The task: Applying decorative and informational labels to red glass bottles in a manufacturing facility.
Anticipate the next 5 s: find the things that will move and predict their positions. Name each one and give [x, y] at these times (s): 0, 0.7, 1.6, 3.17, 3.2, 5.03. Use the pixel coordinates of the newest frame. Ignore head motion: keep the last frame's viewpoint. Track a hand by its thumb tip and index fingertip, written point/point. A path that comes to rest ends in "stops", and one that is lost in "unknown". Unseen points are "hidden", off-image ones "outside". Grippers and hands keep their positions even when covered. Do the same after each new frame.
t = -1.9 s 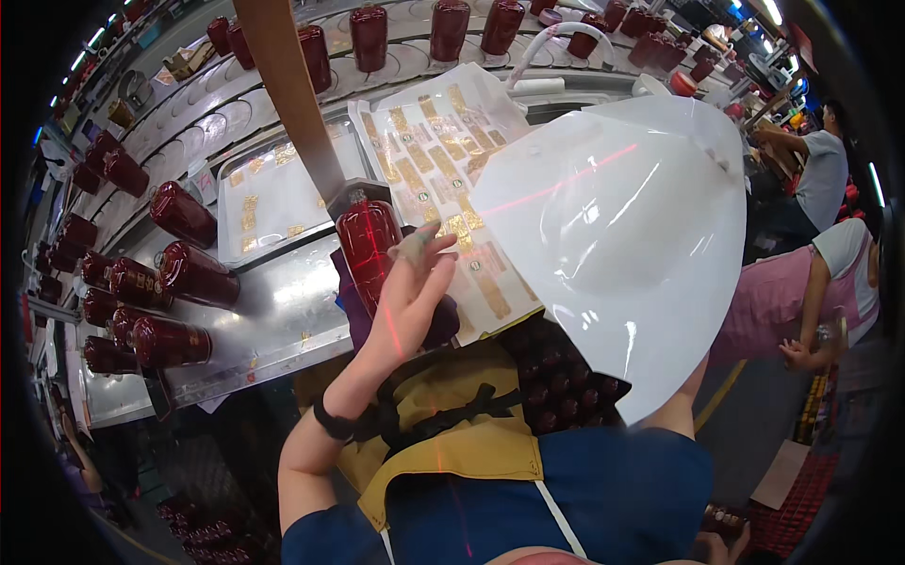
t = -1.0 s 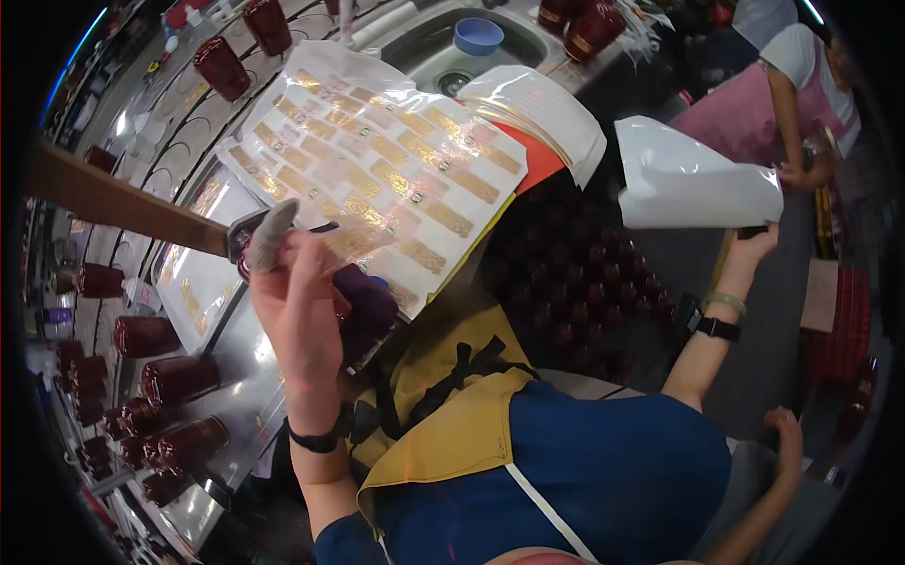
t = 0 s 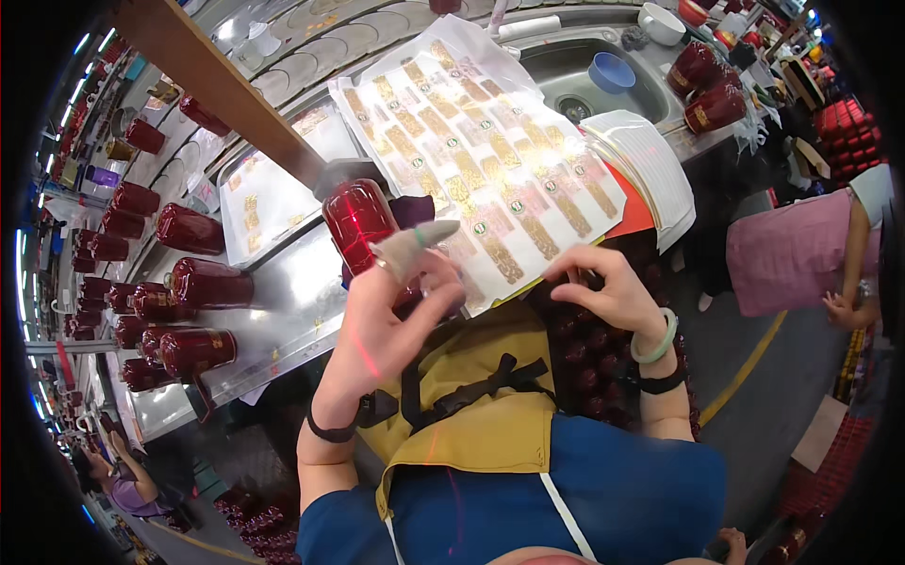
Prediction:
gold band label with green emblem: [431, 266] [562, 77] [506, 78] [397, 266] stops
left hand: [451, 292]/[447, 238] [378, 277]/[324, 247] [301, 240]/[278, 216] [358, 277]/[350, 254] [356, 278]/[349, 255] [365, 282]/[353, 264]
right hand: [551, 302]/[545, 285] [576, 58]/[572, 53] [522, 52]/[513, 50] [416, 258]/[416, 241] stops

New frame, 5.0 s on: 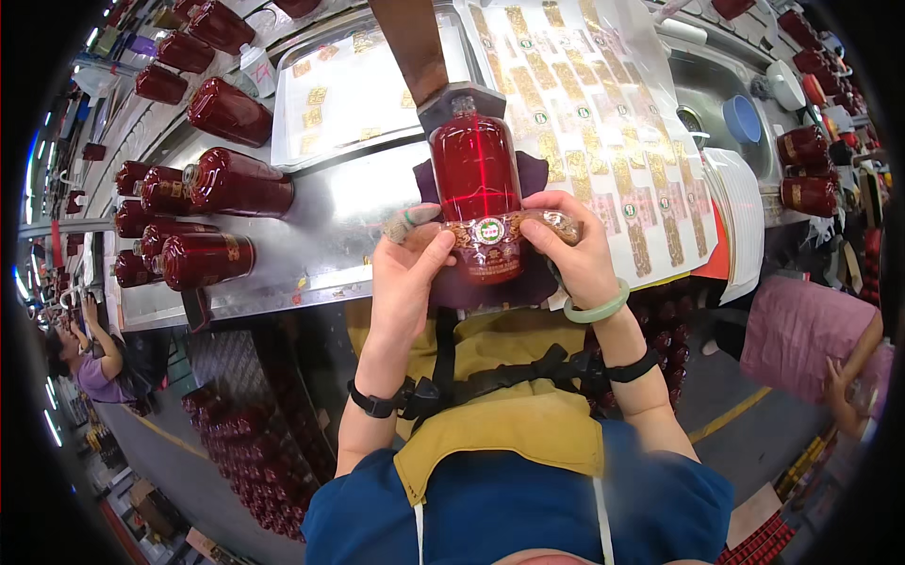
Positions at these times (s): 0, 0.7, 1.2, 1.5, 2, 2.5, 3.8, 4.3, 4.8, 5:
gold band label with green emblem: [489, 232] [489, 233] [489, 233] [489, 233] [489, 233] [490, 233] [476, 221] [473, 202] stops
left hand: [448, 236]/[436, 207] [448, 237]/[436, 209] [448, 237]/[435, 209] [448, 238]/[436, 208] [451, 236]/[437, 208] [449, 235]/[435, 208] [449, 310]/[431, 212] unknown
right hand: [523, 225]/[522, 209] [523, 225]/[522, 209] [524, 224]/[523, 209] [523, 225]/[523, 210] [523, 225]/[523, 210] [579, 196]/[586, 169] [481, 288]/[512, 185] [488, 256]/[508, 175] stops

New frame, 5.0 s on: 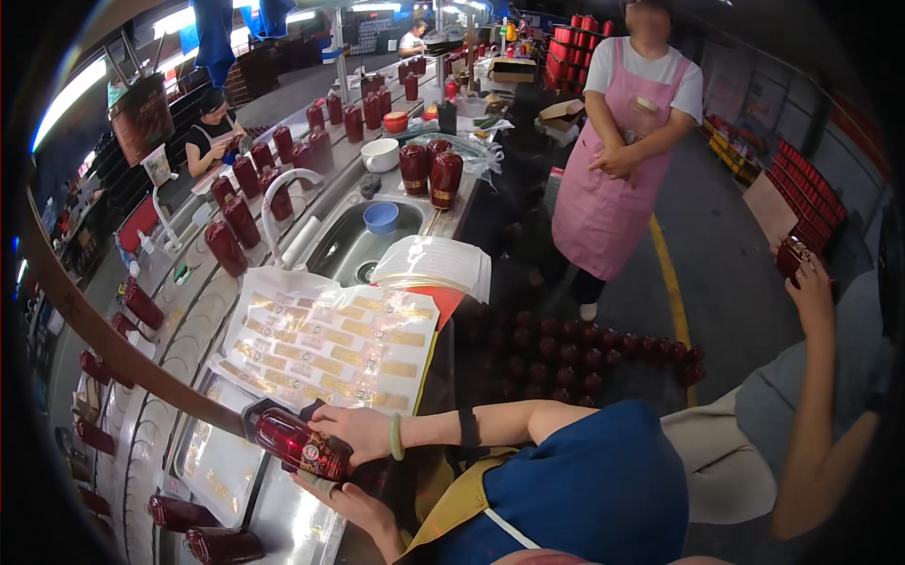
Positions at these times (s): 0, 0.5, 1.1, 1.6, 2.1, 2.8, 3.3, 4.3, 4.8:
left hand: [342, 489]/[297, 469] [342, 480]/[304, 468] [382, 470]/[313, 472] [359, 469]/[295, 464] [356, 466]/[293, 463] [318, 457]/[282, 457] [362, 462]/[282, 463] [341, 469]/[290, 464] [318, 461]/[283, 458]
right hand: [352, 468]/[311, 425] [351, 473]/[311, 422] [354, 471]/[308, 416] [328, 436]/[317, 418] [329, 444]/[318, 424] unknown

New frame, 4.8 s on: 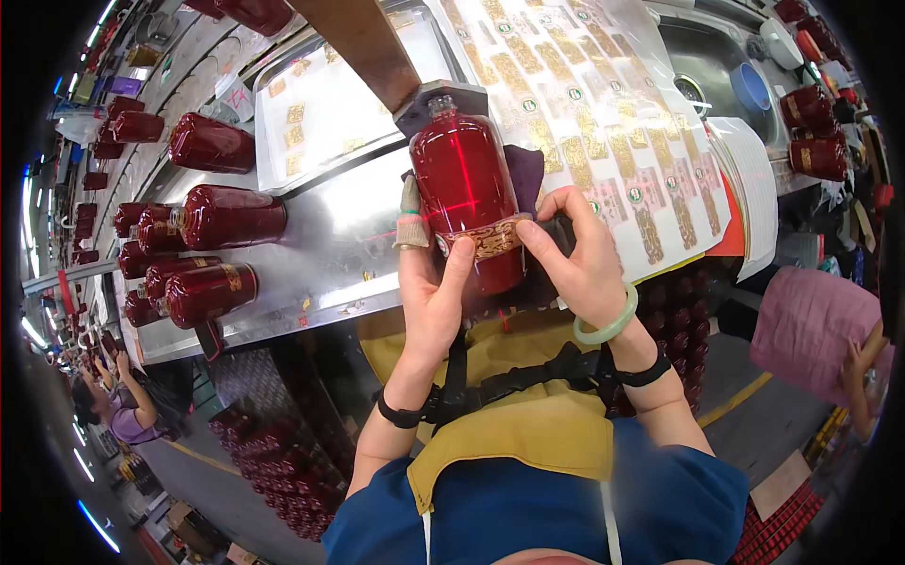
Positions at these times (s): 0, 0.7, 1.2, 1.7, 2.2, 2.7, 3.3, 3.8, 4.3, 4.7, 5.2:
dark green scraper card: [557, 233] [565, 219] [535, 240] [564, 211] [549, 219] [553, 203] [489, 329] [555, 228] [525, 236] [484, 212] [543, 237]
left hand: [468, 237]/[421, 180] [467, 236]/[416, 181] [469, 237]/[417, 181] [489, 271]/[418, 191] [475, 255]/[419, 189] [453, 244]/[418, 191] [476, 354]/[439, 232] [495, 297]/[436, 246] [493, 272]/[436, 222] [494, 272]/[438, 220] [454, 271]/[403, 207]
right hand: [523, 227]/[545, 218] [556, 208]/[561, 197] [538, 210]/[537, 197] [565, 189]/[551, 172] [501, 252]/[508, 180] [542, 210]/[542, 159] [531, 309]/[519, 301] [562, 218]/[565, 195] [543, 204]/[545, 186] [510, 213]/[487, 184] [561, 247]/[545, 236]

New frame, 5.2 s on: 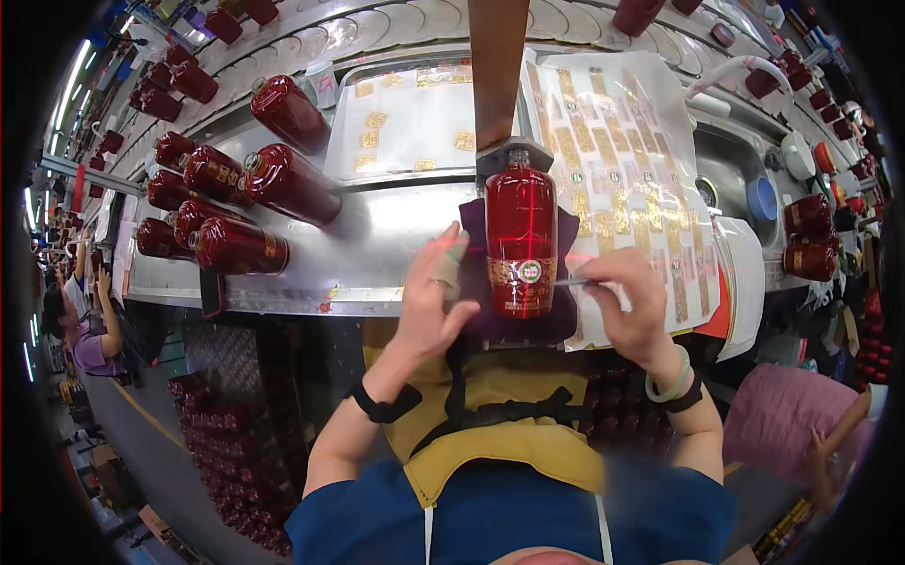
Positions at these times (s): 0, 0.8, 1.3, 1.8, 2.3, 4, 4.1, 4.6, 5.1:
dark green scraper card: [574, 281] [615, 282] [606, 285] [604, 278] [596, 239] [575, 196] [582, 198] [578, 229] [579, 230]
left hand: [487, 297]/[461, 230] [497, 80]/[486, 75] [504, 78]/[492, 72] [488, 62]/[483, 56] [502, 219]/[494, 146] [528, 250]/[497, 194] [521, 239]/[492, 189] [513, 225]/[486, 186] [516, 227]/[488, 187]
right hand: [586, 292]/[578, 280] [577, 269]/[589, 260] [569, 272]/[579, 259] [568, 266]/[577, 251] [548, 250]/[566, 202] [526, 195]/[536, 176] [538, 194]/[547, 171] [531, 229]/[548, 185] [532, 229]/[549, 185]

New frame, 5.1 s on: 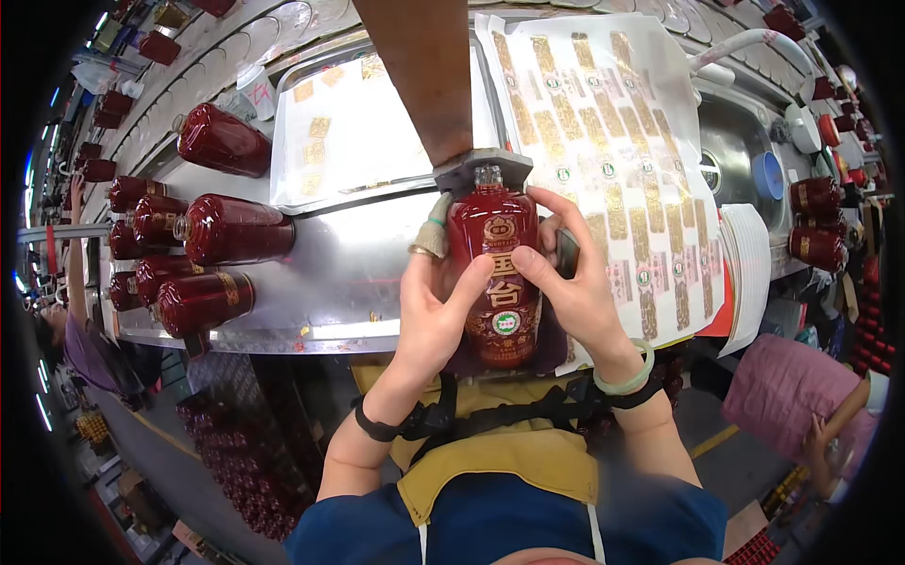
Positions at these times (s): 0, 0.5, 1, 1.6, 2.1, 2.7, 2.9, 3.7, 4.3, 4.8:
dark green scraper card: [566, 253] [566, 253] [571, 232] [488, 235] [564, 161] [566, 230] [521, 197] [531, 256] [557, 185] [512, 225]
left hand: [488, 260]/[453, 202] [488, 261]/[453, 204] [495, 257]/[461, 203] [515, 260]/[465, 203] [473, 255]/[448, 203] [504, 288]/[459, 216] [514, 289]/[463, 216] [373, 329]/[413, 228] [502, 366]/[479, 220] [489, 307]/[457, 196]
right hand: [508, 258]/[528, 195] [507, 260]/[528, 195] [512, 237]/[522, 192] [517, 218]/[488, 191] [569, 156]/[550, 130] [538, 248]/[554, 182] [558, 215]/[554, 181] [540, 314]/[525, 307] [560, 187]/[557, 158] [538, 206]/[528, 174]

